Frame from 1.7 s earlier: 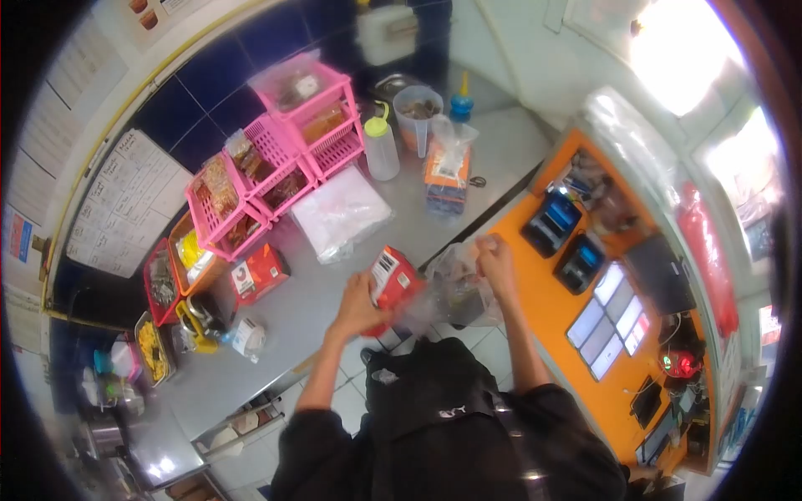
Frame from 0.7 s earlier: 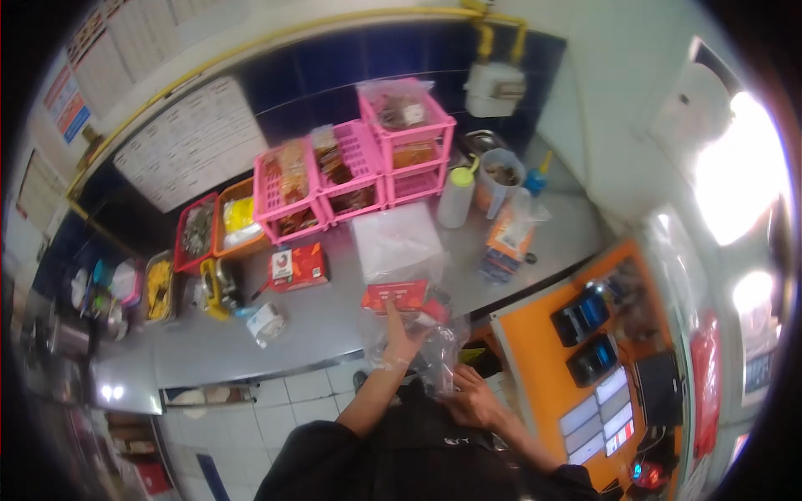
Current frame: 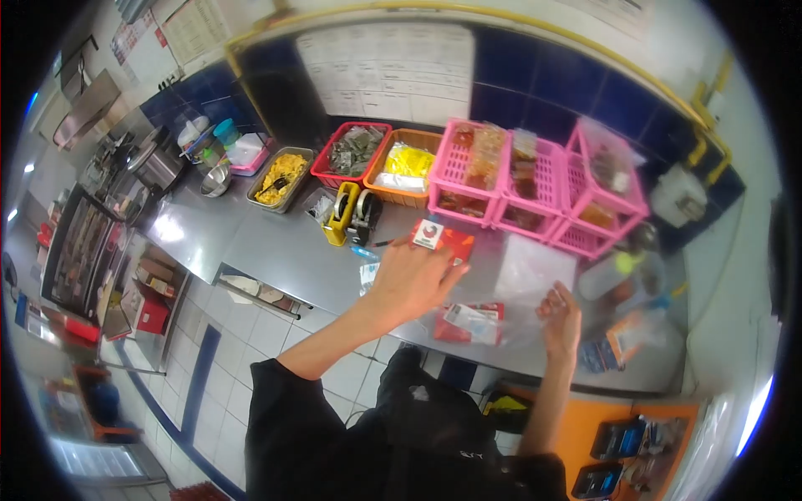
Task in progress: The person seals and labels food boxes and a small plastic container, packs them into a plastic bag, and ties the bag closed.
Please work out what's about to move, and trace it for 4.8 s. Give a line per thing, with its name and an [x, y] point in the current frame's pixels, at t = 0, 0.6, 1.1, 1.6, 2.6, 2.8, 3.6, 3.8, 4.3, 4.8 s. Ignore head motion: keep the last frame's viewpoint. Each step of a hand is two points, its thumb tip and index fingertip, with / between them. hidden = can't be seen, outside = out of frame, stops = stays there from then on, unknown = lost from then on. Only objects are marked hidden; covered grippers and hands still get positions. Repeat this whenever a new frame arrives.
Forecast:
clear plastic bag: [486, 323] [490, 312] [492, 306] [491, 309] [486, 305] [488, 309] [495, 312] stops
wrapped black plastic cutlery: hidden hidden hidden [404, 148] [396, 127] [390, 152] [422, 237] [404, 229] [436, 203] [426, 202]
small green seasoning sachet: hidden hidden hidden hidden hidden hidden hidden hidden [357, 147] [412, 217]
left hand: [452, 273]/[429, 271] [421, 150]/[412, 151] [404, 154]/[403, 153] [405, 147]/[399, 153] [400, 144]/[400, 146] [399, 160]/[395, 160] [411, 239]/[420, 256] [397, 233]/[397, 256] [366, 151]/[362, 146] [409, 219]/[414, 205]
right hand: [563, 288]/[556, 285] [553, 296]/[548, 301] [553, 277]/[548, 283] [553, 283]/[545, 288] [539, 276]/[533, 279] [543, 283]/[538, 285] [407, 225]/[414, 223] [390, 218]/[400, 217] [470, 168]/[454, 189] [449, 178]/[431, 191]

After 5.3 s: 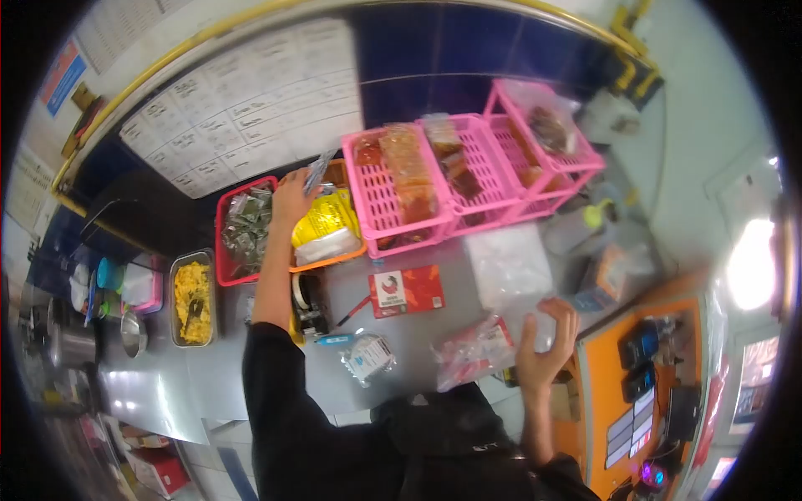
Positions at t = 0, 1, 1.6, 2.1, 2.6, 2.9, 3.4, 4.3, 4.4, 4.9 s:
clear plastic bag: [491, 343] [480, 334] [479, 329] [476, 338] [489, 335] [493, 335] [491, 333] [451, 324] [450, 321] [443, 329]
left hand: [318, 184]/[306, 172] [515, 320]/[512, 314] [513, 329]/[515, 323] [500, 331]/[495, 319] [472, 364]/[459, 361] [497, 371]/[487, 360] [525, 382]/[517, 384] [477, 363]/[466, 347] [487, 367]/[476, 347] [496, 371]/[484, 356]
right hand: [517, 323]/[539, 301] [555, 341]/[547, 341] [580, 311]/[566, 310] [573, 322]/[561, 326] [585, 302]/[574, 311] [579, 308]/[572, 318] [535, 365]/[535, 347] [488, 352]/[484, 327] [487, 343]/[485, 325] [480, 354]/[484, 340]

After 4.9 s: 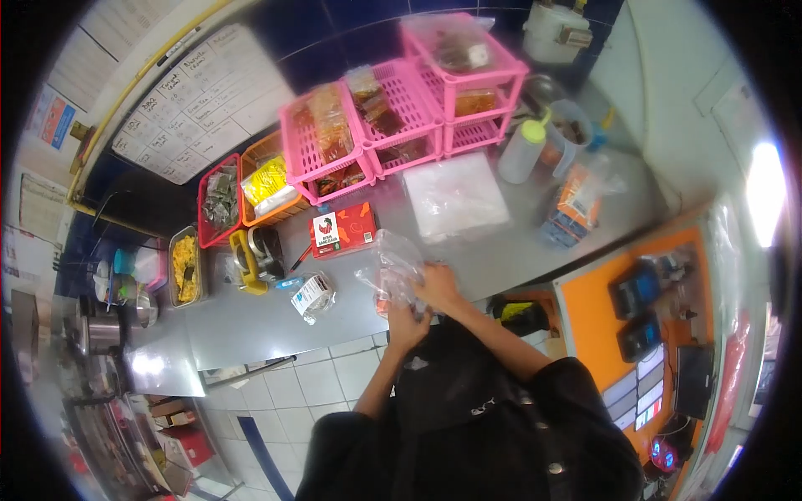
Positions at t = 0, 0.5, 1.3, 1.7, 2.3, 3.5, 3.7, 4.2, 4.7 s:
red food box: [399, 288] [426, 301] [425, 282] [420, 284] [373, 300] [368, 300] [363, 300] [373, 299] [371, 300]
clear plastic bag: [396, 271] [427, 293] [423, 277] [418, 282] [376, 292] stops
thin white twist tie: hidden hidden hidden hidden hidden [214, 271] [211, 269] [201, 273] [301, 272]
left hand: [427, 305]/[415, 289] [437, 296]/[433, 289] [426, 289]/[421, 285] [437, 312]/[425, 286] [227, 271]/[226, 268] [214, 263]/[215, 263] [207, 264]/[211, 264] [197, 275]/[202, 272] [308, 282]/[297, 259]
right hand: [405, 286]/[413, 272] [469, 271]/[461, 261] [439, 326]/[441, 312] [426, 301]/[428, 288] [383, 307]/[378, 292] [378, 301]/[381, 295] [370, 302]/[374, 301] [380, 302]/[383, 297] [376, 302]/[382, 302]

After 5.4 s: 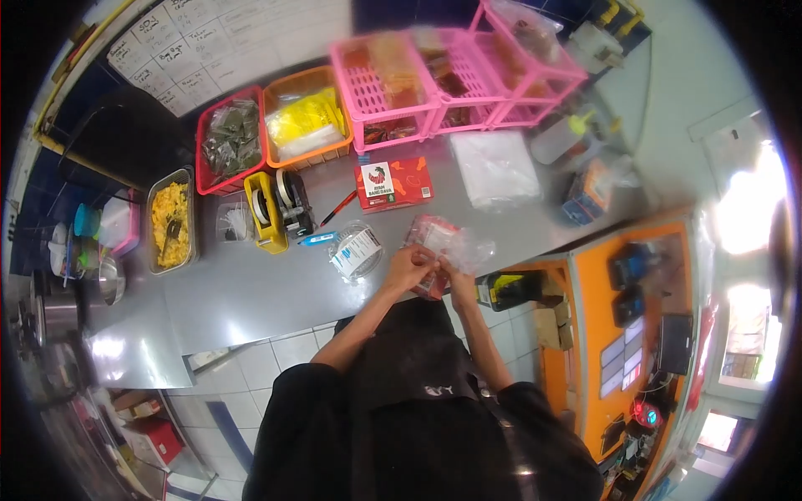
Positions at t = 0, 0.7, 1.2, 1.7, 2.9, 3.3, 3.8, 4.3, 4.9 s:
red food box: [431, 257] [433, 256] [431, 263] [431, 263] [431, 263] [431, 263] [431, 263] [428, 260] [526, 247]
clear plastic bag: [445, 250] [443, 248] [428, 243] [425, 237] [419, 236] [420, 235] [425, 233] [432, 235] [542, 236]
left hand: [433, 265]/[433, 260] [431, 262]/[432, 256] [433, 263]/[427, 258] [425, 250]/[420, 253] [426, 255]/[425, 254] [428, 252]/[422, 254] [429, 252]/[422, 250] [430, 256]/[421, 248] [515, 260]/[509, 234]
right hand: [443, 257]/[445, 249] [440, 264]/[443, 258] [439, 260]/[446, 235] [433, 252]/[437, 246] [430, 252]/[430, 248] [432, 251]/[429, 248] [433, 244]/[431, 249] [441, 267]/[443, 256] [548, 235]/[555, 227]

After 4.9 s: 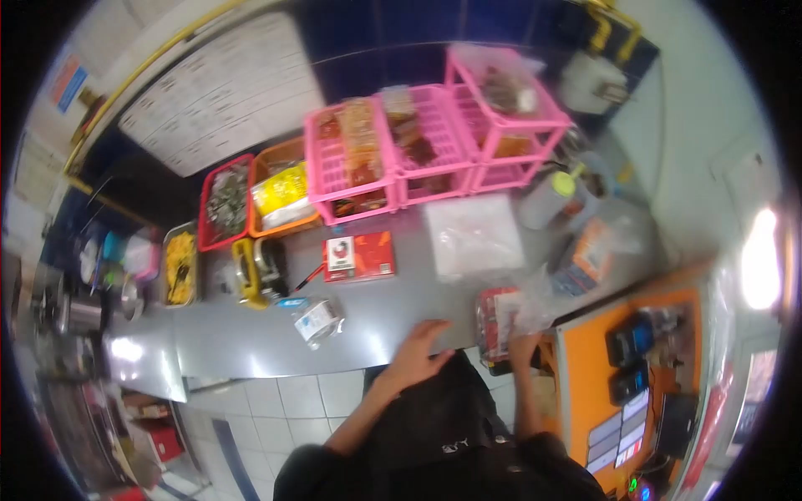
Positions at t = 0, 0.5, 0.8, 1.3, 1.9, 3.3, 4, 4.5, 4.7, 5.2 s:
red food box: [500, 324] [544, 297] stops
clear plastic bag: [515, 314] [553, 289] stops
clear plastic bag: hidden [481, 233] [475, 234] [486, 231] [468, 254] [371, 354] [358, 355] [360, 389] [351, 377] [330, 358]
left hand: [451, 351]/[448, 323] [417, 335]/[414, 321] [423, 346]/[419, 332] [431, 337]/[427, 323] [406, 305]/[435, 261] [379, 383]/[369, 381] [347, 387]/[336, 390] [363, 388]/[362, 370] [318, 348]/[318, 352] [275, 334]/[282, 353]
right hand: [514, 317]/[525, 307] [499, 259]/[499, 251] [471, 262]/[478, 254] [489, 235]/[494, 237] [534, 290]/[525, 282] [389, 362]/[389, 361] [432, 350]/[432, 345] [373, 380]/[377, 380] [398, 380]/[397, 386] [400, 353]/[409, 372]

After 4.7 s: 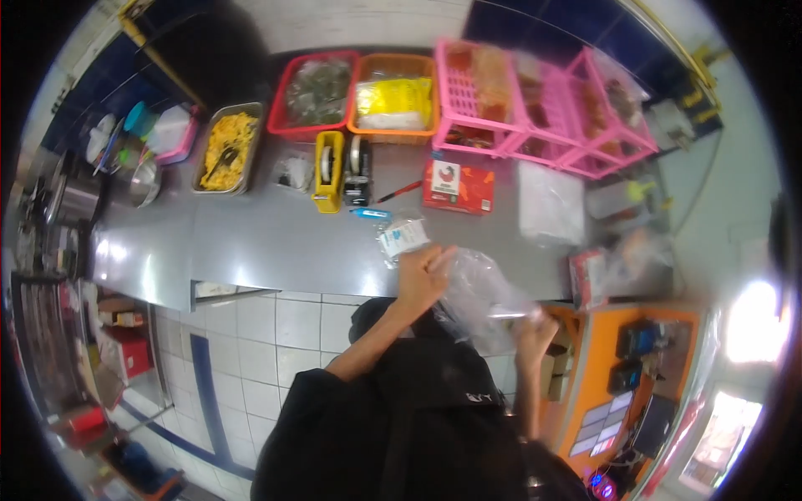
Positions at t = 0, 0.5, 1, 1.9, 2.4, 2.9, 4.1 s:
red food box: [459, 187] [459, 187] [459, 187] [459, 187] [460, 185] [528, 267] [507, 273]
clear plastic bag: [481, 298] [473, 273] [498, 253] [527, 279] [514, 321] [566, 308] [532, 283]
left hand: [450, 261]/[448, 266] [429, 233]/[418, 258] [490, 263]/[477, 272] [482, 200]/[485, 197] [470, 230]/[483, 205] [526, 293]/[536, 241] [518, 297]/[501, 268]
right hand: [522, 308]/[515, 314] [531, 281]/[530, 302] [509, 258]/[508, 274] [601, 282]/[603, 280] [554, 361]/[556, 357] [615, 293]/[610, 295] [590, 265]/[581, 270]

